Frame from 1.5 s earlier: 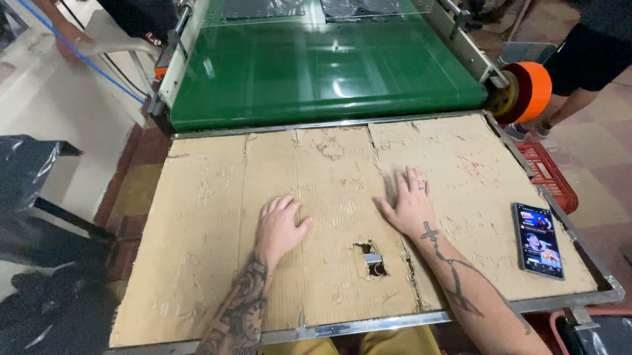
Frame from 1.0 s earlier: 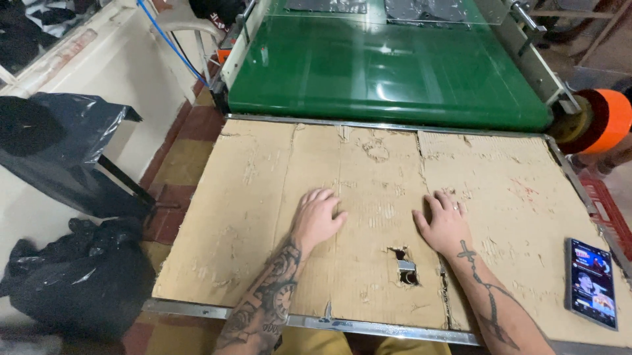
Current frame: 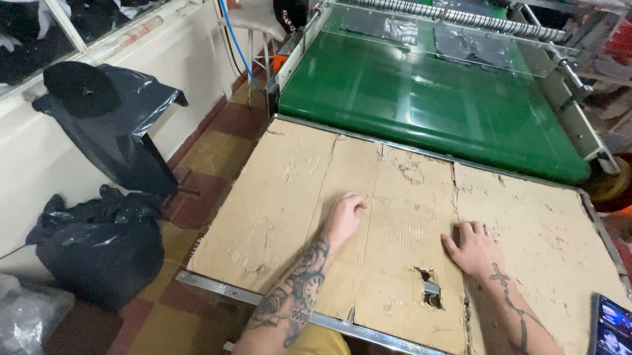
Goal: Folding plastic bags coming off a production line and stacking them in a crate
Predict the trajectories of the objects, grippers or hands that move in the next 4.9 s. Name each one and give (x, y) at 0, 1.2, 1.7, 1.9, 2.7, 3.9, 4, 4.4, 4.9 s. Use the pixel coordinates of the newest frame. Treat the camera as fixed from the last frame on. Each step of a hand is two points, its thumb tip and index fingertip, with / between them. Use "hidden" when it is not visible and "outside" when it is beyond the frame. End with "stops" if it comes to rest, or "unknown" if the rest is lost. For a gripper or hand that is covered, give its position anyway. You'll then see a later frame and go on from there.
left hand: (359, 208)/(365, 207) (385, 229)/(377, 201) (384, 232)/(379, 212) (384, 231)/(379, 211) (380, 226)/(378, 213) (378, 227)/(378, 219) (378, 227)/(378, 218) (385, 219)/(381, 199) (390, 234)/(376, 205)
right hand: (443, 236)/(455, 228) (446, 230)/(466, 213) (440, 232)/(456, 217) (438, 234)/(454, 220) (438, 232)/(459, 215) (436, 229)/(459, 213) (447, 224)/(472, 205) (428, 234)/(450, 218) (432, 226)/(461, 201)

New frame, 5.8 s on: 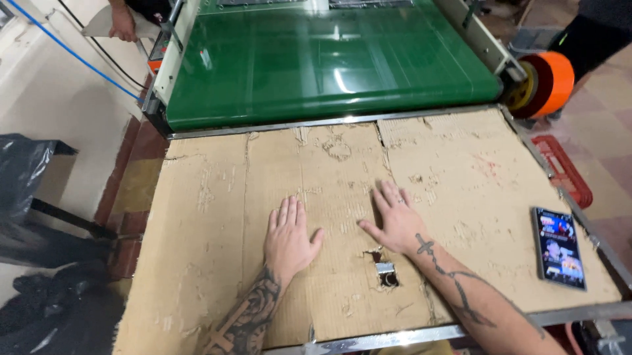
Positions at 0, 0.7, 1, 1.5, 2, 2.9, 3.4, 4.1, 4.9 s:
left hand: (322, 233)/(300, 205) (333, 240)/(315, 207) (338, 245)/(320, 213) (337, 237)/(318, 207) (335, 235)/(314, 206) (325, 233)/(304, 198) (330, 242)/(310, 214) (317, 227)/(293, 196) (320, 240)/(296, 207)
right hand: (355, 225)/(372, 190) (357, 227)/(374, 192) (365, 225)/(380, 192) (364, 231)/(378, 201) (371, 222)/(391, 190) (370, 229)/(389, 190) (369, 230)/(386, 194) (367, 235)/(377, 202) (370, 233)/(383, 202)

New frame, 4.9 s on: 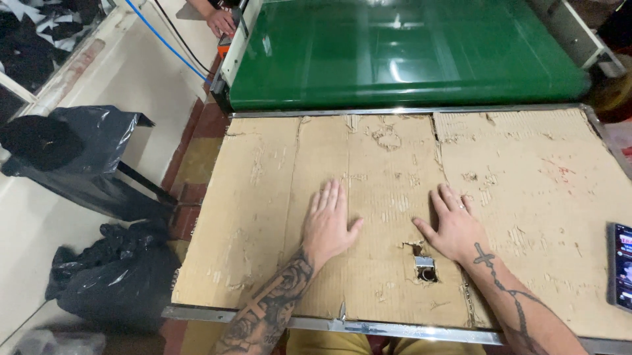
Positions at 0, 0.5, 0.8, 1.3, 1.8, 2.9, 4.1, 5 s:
left hand: (362, 222)/(342, 188) (360, 222)/(341, 194) (362, 221)/(342, 194) (363, 223)/(344, 194) (356, 208)/(337, 178) (355, 198)/(334, 175) (341, 194)/(322, 170) (346, 217)/(330, 193)
right hand: (413, 223)/(431, 193) (427, 207)/(452, 177) (416, 213)/(446, 180) (429, 206)/(453, 179) (416, 217)/(442, 189) (413, 213)/(439, 186) (416, 205)/(439, 183) (421, 207)/(447, 177)

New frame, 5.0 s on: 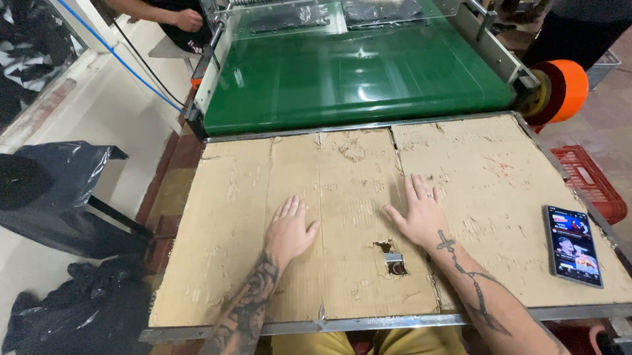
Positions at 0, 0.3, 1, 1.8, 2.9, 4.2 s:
left hand: (318, 224)/(302, 204) (337, 222)/(319, 189) (346, 227)/(328, 203) (334, 212)/(315, 188) (334, 223)/(318, 210) (343, 224)/(321, 199)
right hand: (385, 208)/(405, 179) (368, 231)/(387, 195) (366, 227)/(384, 196) (365, 233)/(384, 201) (372, 224)/(393, 194) (374, 217)/(402, 187)

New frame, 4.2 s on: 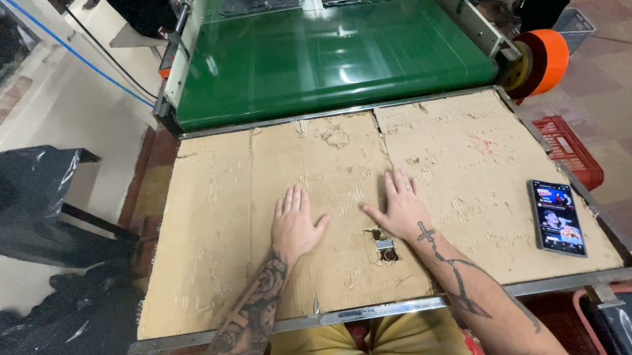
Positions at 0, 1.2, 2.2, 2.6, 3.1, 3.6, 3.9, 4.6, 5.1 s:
stack of black plastic bags: (355, 2) hidden hidden hidden hidden hidden hidden (394, 61) (437, 96)
stack of black plastic bags: (259, 5) (259, 5) hidden hidden hidden hidden hidden (263, 79) (255, 158)
left hand: (329, 217)/(304, 193) (330, 222)/(307, 195) (332, 218)/(310, 185) (331, 215)/(308, 183) (335, 224)/(312, 197) (307, 135)/(281, 126) (267, 109)/(266, 109) (248, 107)/(257, 112) (379, 133)/(401, 101)
right hand: (360, 208)/(386, 175) (361, 205)/(384, 171) (356, 213)/(379, 177) (358, 213)/(379, 179) (361, 207)/(383, 174) (393, 107)/(388, 116) (402, 88)/(397, 95) (415, 76)/(401, 88) (479, 123)/(470, 125)

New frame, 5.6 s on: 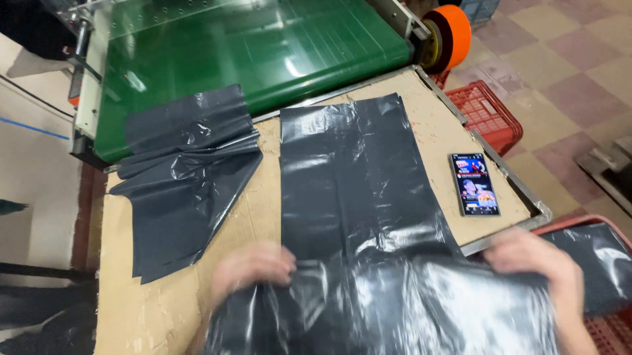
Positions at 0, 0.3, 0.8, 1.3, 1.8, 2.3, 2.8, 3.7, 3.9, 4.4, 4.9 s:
stack of black plastic bags: (365, 232) (362, 193) (360, 169) (358, 206) (380, 205) (403, 209) (406, 214) (406, 202) stops
stack of black plastic bags: (190, 177) (190, 177) (190, 177) (190, 177) (190, 177) (190, 177) (192, 166) (233, 260) (231, 254) (254, 238) (230, 212)
left hand: (272, 295)/(288, 272) (297, 151)/(289, 152) (301, 128)/(295, 116) (276, 202)/(293, 207) (323, 226)/(320, 230) (413, 243)/(422, 224) (218, 203)/(219, 192) outside outside (173, 243)/(173, 248) (162, 201)/(154, 189)
right hand: (488, 276)/(473, 261) (416, 154)/(426, 155) (411, 119)/(409, 109) (437, 200)/(420, 205) (328, 174)/(351, 158) (370, 188)/(355, 173) (361, 191)/(350, 171) (344, 294)/(345, 253) (370, 308)/(366, 298) (300, 176)/(304, 180) (267, 151)/(264, 136)

